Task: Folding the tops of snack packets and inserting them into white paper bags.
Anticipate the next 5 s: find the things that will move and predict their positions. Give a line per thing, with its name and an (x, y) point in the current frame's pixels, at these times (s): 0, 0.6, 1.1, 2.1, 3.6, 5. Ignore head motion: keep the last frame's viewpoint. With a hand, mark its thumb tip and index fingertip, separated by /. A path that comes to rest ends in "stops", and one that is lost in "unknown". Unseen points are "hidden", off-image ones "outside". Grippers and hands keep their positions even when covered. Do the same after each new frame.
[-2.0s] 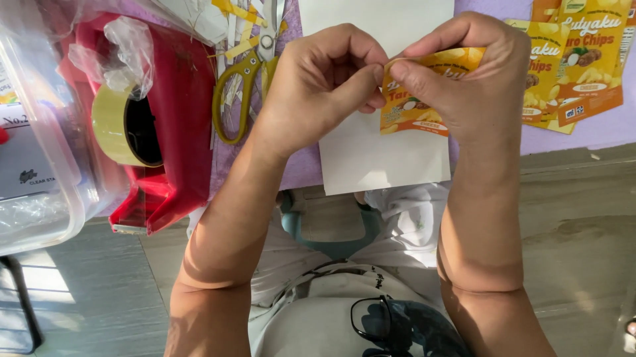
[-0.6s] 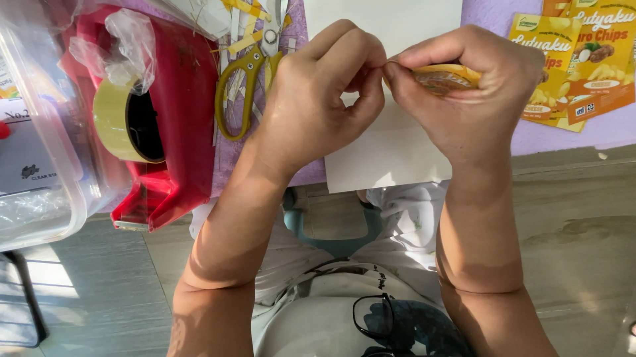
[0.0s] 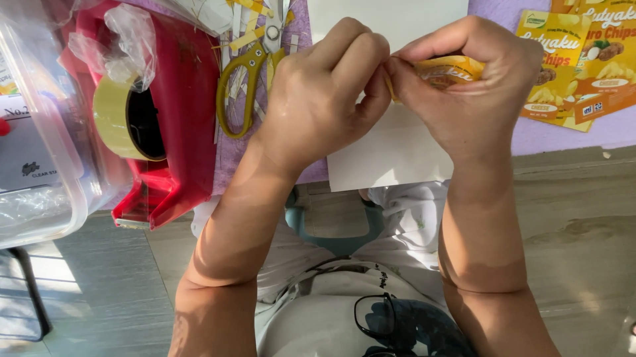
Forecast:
yellow taro chips label: (442, 73) (438, 78) (441, 84) (437, 77) (406, 33) (385, 27)
left hand: (365, 61)/(374, 61) (369, 69)/(376, 73) (374, 80)/(385, 86) (364, 66)/(374, 71) (399, 73)/(393, 80) (386, 57)/(364, 33)
right hand: (384, 49)/(406, 56) (391, 59)/(410, 59) (392, 71)/(412, 65) (393, 61)/(408, 59) (414, 83)/(419, 28) (398, 37)/(398, 25)

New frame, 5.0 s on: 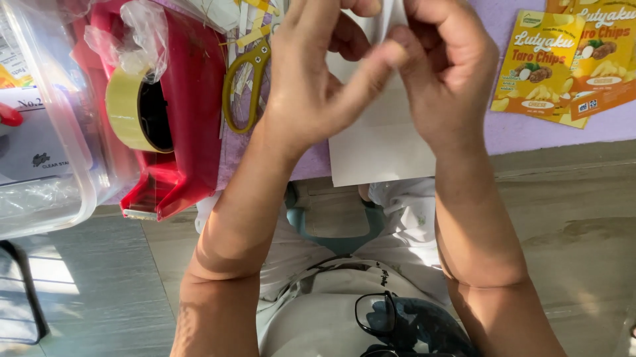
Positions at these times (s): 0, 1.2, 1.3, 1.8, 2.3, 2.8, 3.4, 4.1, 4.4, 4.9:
yellow taro chips label: (388, 20) (401, 30) (405, 41) (390, 38) (392, 46) stops
left hand: (389, 48)/(367, 25) (372, 31)/(355, 45) (382, 35)/(357, 55) (361, 29)/(345, 41) (355, 64)/(365, 39) (355, 66)/(367, 35) (361, 68)/(366, 33) stops

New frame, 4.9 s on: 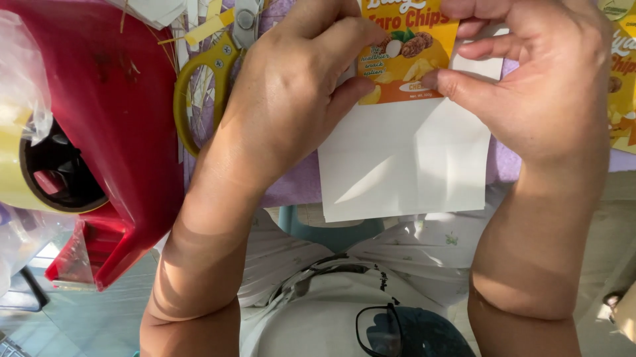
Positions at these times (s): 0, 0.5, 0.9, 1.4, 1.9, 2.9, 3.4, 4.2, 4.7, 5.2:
yellow taro chips label: (403, 46) (405, 45) (405, 44) (407, 43) (413, 46) (401, 42) (393, 38) (379, 31) (403, 43) (403, 43)
left hand: (365, 83)/(375, 33) (367, 84)/(374, 33) (366, 83)/(375, 33) (366, 84)/(369, 49) (387, 84)/(410, 23) (322, 54)/(338, 8) (359, 107)/(396, 74) (336, 46)/(352, 79) (320, 56)/(285, 66) (324, 70)/(308, 33)
right hand: (434, 69)/(452, 13) (427, 70)/(448, 13) (421, 73)/(448, 14) (431, 70)/(442, 21) (436, 86)/(419, 19) (440, 50)/(465, 12) unknown

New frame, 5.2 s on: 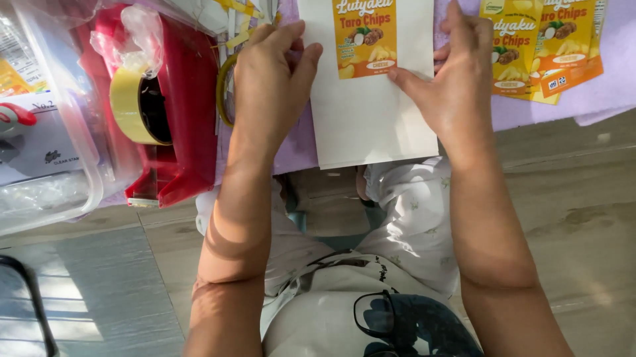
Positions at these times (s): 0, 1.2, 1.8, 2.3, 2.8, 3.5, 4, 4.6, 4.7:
yellow taro chips label: (510, 48) (510, 48) (510, 48) (510, 48) (503, 49) (380, 49) (387, 52) (390, 41) (390, 40)
left hand: (314, 48)/(303, 27) (321, 54)/outside (286, 15)/(297, 7) (340, 68)/(331, 24) (343, 95)/(328, 40) (338, 38)/(341, 38) (346, 45)/(350, 47) (353, 48)/(355, 47) (351, 49)/(354, 47)

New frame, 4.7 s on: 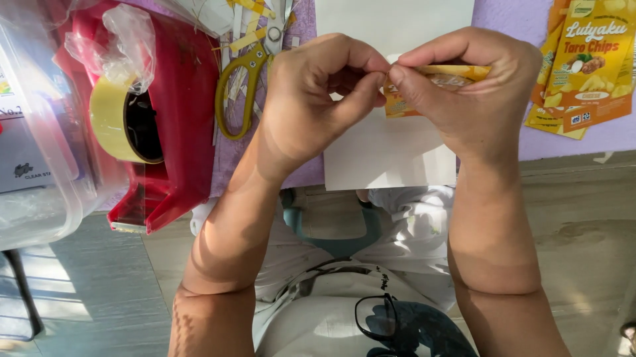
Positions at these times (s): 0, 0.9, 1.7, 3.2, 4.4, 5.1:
yellow taro chips label: (431, 83) (436, 70) (436, 75) (398, 36) (419, 52) (398, 35)
left hand: (378, 77)/(382, 76) (380, 69)/(383, 74) (374, 75)/(382, 79) (385, 62)/(371, 55) (382, 42)/(358, 57) (359, 42)/(375, 33)
right hand: (389, 62)/(404, 64) (391, 59)/(406, 62) (389, 64)/(401, 64) (395, 49)/(399, 36) (412, 40)/(429, 12) (401, 45)/(429, 36)

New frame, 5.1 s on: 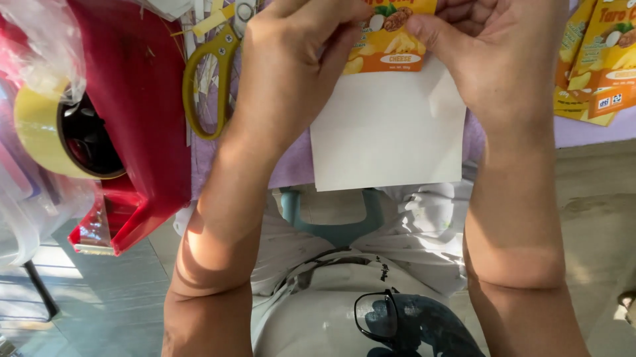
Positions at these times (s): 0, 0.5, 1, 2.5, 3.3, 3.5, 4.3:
left hand: (347, 21)/(365, 9) (346, 59)/(362, 18) (346, 60)/(364, 17) (348, 62)/(363, 17) (351, 52)/(361, 13) (351, 52)/(362, 13) (348, 59)/(380, 10)
right hand: (400, 19)/(433, 8) (403, 49)/(420, 19) (405, 50)/(423, 24) (399, 52)/(420, 22) (400, 52)/(422, 18) (397, 52)/(421, 19) (412, 44)/(390, 3)

